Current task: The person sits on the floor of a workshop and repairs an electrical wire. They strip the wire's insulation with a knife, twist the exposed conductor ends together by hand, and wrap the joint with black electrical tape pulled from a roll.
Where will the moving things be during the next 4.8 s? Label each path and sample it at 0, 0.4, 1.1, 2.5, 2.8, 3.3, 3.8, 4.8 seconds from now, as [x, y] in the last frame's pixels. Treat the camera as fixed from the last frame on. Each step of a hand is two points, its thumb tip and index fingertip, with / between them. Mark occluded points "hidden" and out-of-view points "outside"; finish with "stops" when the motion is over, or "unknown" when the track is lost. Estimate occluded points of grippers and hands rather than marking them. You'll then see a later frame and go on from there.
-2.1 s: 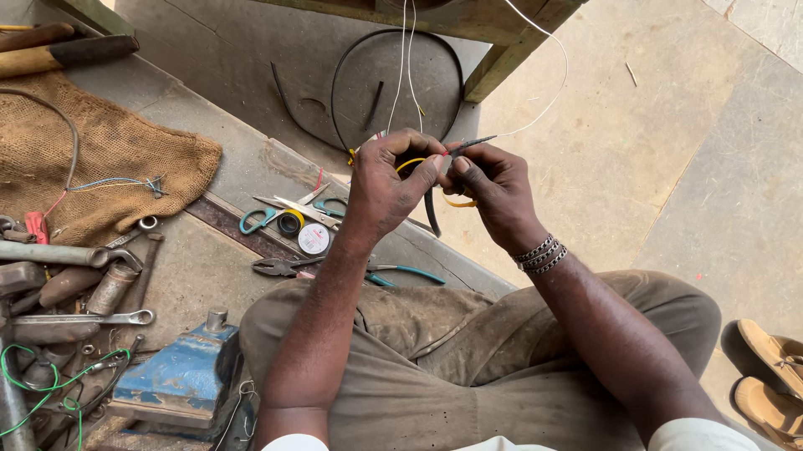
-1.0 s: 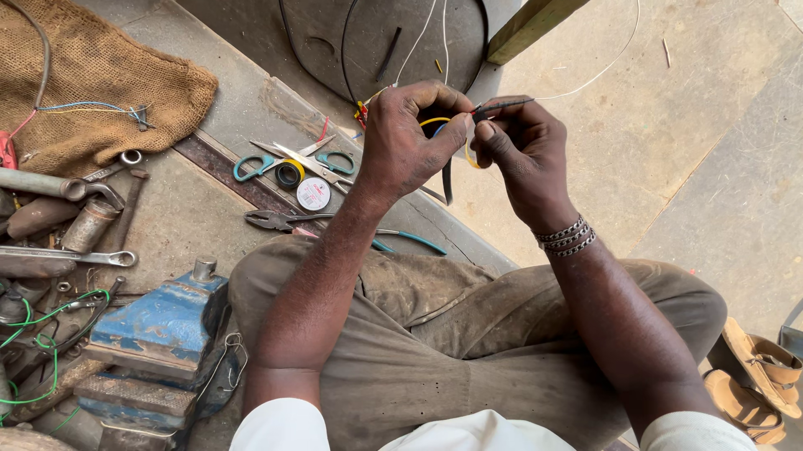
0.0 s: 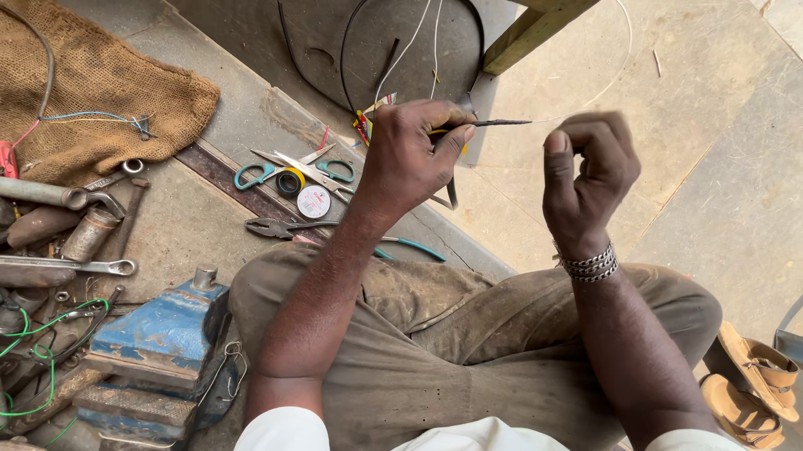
black cable spliced to white wire: [492, 123] [452, 121] [440, 137] [441, 129] [448, 134] [443, 132] [444, 138] [450, 145]
strip of black tape: [462, 123] [455, 140] [447, 119] [432, 135] [443, 140] [451, 173] [445, 129] [456, 172]
yellow tape backing strip: [464, 149] [410, 179] [412, 197] [452, 217] [435, 212] stops
left hand: [472, 130]/[468, 123] [434, 122]/[432, 120] [442, 143]/[436, 112] [421, 132]/[420, 126] [424, 132]/[425, 126] [425, 128]/[418, 123] [436, 154]/[427, 139] [438, 151]/[434, 148]
right hand: [539, 128]/[543, 123] [461, 155]/[453, 160] [472, 99]/[459, 105] [446, 215]/[472, 177] [441, 143]/[435, 137] [480, 210]/[468, 218] [454, 122]/[445, 134] [466, 198]/[454, 214]

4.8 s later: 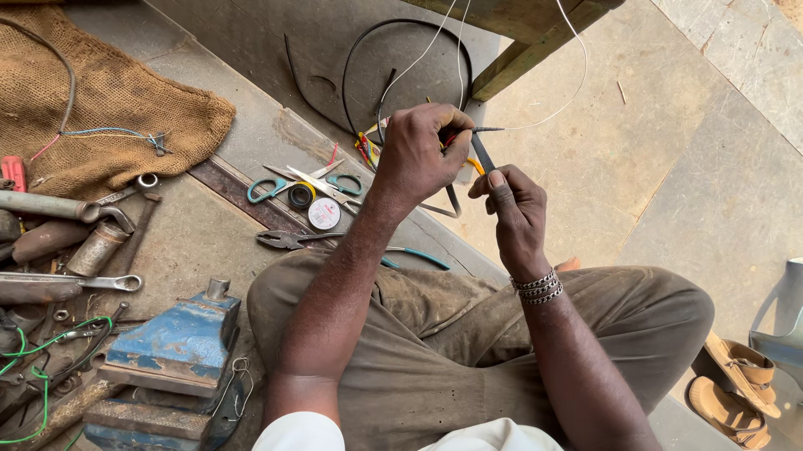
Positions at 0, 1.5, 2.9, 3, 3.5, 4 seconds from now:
strip of black tape: [483, 154] hidden [483, 111] [486, 108] [481, 132] [484, 149]
left hand: [469, 135]/[465, 132] [476, 142]/[476, 139] [473, 136]/[467, 123] [472, 126]/[472, 113] [476, 132]/[473, 128] [467, 128]/[467, 124]
right hand: [493, 175]/[480, 193] [502, 146]/[493, 122] [499, 96]/[488, 111] [501, 92]/[489, 107] [496, 140]/[496, 124] [500, 169]/[491, 182]

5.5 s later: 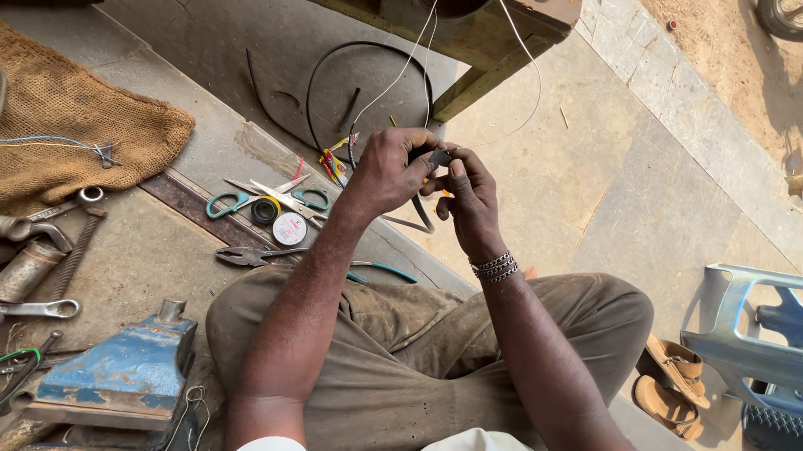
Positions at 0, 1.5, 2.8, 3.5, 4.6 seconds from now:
black cable spliced to white wire: [442, 152] [436, 134] [454, 150] [456, 139] [447, 161]
strip of black tape: [439, 158] [431, 121] [462, 162] [455, 120] [445, 165]
left hand: [439, 155]/[440, 153] [434, 145]/[432, 137] [449, 153]/[447, 148] [455, 144]/[457, 126] [446, 154]/[442, 161]
right hand: [458, 160]/[438, 149] [430, 110]/[443, 120] [467, 174]/[470, 174] [452, 117]/[449, 113] [444, 159]/[442, 166]

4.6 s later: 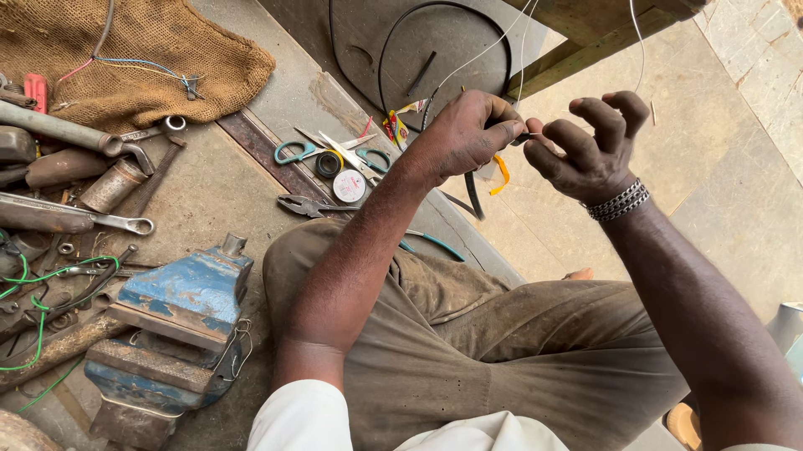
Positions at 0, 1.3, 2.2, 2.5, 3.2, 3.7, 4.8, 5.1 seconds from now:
black cable spliced to white wire: [523, 135] [519, 101] [524, 98] [531, 102] [547, 132] [560, 121] [548, 134] [573, 132]
strip of black tape: [521, 139] [522, 98] [527, 96] hidden hidden hidden hidden hidden
left hand: [524, 127]/[516, 135] [510, 107]/[507, 106] [523, 103]/[514, 100] [525, 111]/[528, 101] [540, 127]/[545, 130] [557, 119]/[555, 111] [554, 124]/[551, 129] [566, 136]/[562, 141]
right hand: [520, 132]/[518, 139] [517, 101]/[527, 88] [533, 81]/[536, 84] [528, 90]/[524, 98] [538, 146]/[546, 113] [563, 123]/[562, 113] [564, 158]/[566, 148] [590, 119]/[588, 130]

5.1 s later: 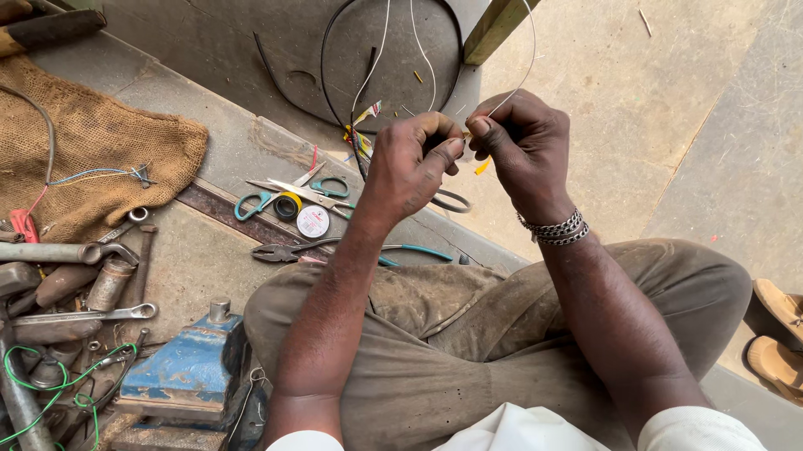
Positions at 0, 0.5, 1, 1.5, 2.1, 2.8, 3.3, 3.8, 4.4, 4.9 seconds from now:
black cable spliced to white wire: [464, 135] [468, 133] [468, 127] [464, 130] [460, 124] [452, 145] [460, 112] [441, 120] [418, 114] [443, 114]
black tape roll with red core: hidden hidden hidden hidden hidden hidden outside outside outside [489, 139]
left hand: [460, 142]/[461, 144] [459, 136]/[461, 136] [461, 129]/[455, 132] [464, 127]/[460, 129] [440, 148]/[437, 111] [440, 157]/[438, 128] [447, 144]/[437, 131] [433, 158]/[434, 146] [400, 155]/[407, 145] [439, 162]/[440, 144]
right hand: [472, 121]/[478, 130] [481, 116]/[479, 123] [480, 116]/[482, 125] [477, 117]/[478, 124] [536, 79]/[517, 90] [469, 141]/[457, 149] [460, 172]/[464, 206] [239, 251]/[223, 223] outside [479, 172]/[487, 169]

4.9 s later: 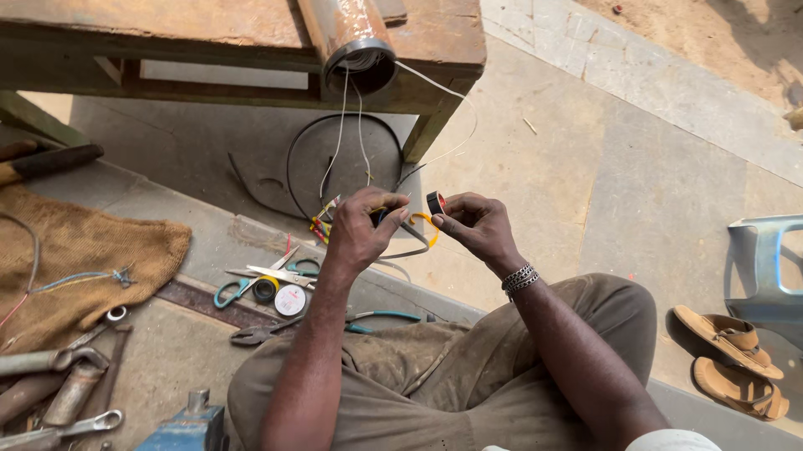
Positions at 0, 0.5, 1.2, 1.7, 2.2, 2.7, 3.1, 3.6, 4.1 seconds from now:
black cable spliced to white wire: [404, 179] [410, 176] [406, 181] [409, 181] [436, 194] [410, 182] [417, 184] stops
black tape roll with red core: [437, 203] [422, 211] [401, 218] [411, 216] [503, 175] [524, 142] [411, 211] [411, 202] [416, 206]
left hand: [405, 212]/[404, 200] [418, 200]/[413, 195] [408, 202]/[409, 200] [401, 203]/[407, 201] [422, 219]/[420, 198] [391, 199]/[389, 194] [391, 195]/[397, 189] [401, 199]/[399, 184] [401, 196]/[404, 186]
right hand: [435, 216]/[440, 215] [423, 221]/[433, 217] [416, 227]/[429, 228] [429, 220]/[433, 220] [529, 175]/[493, 173] [539, 149]/[510, 145] [413, 222]/[416, 223] [413, 209]/[412, 206] [413, 210]/[414, 210]

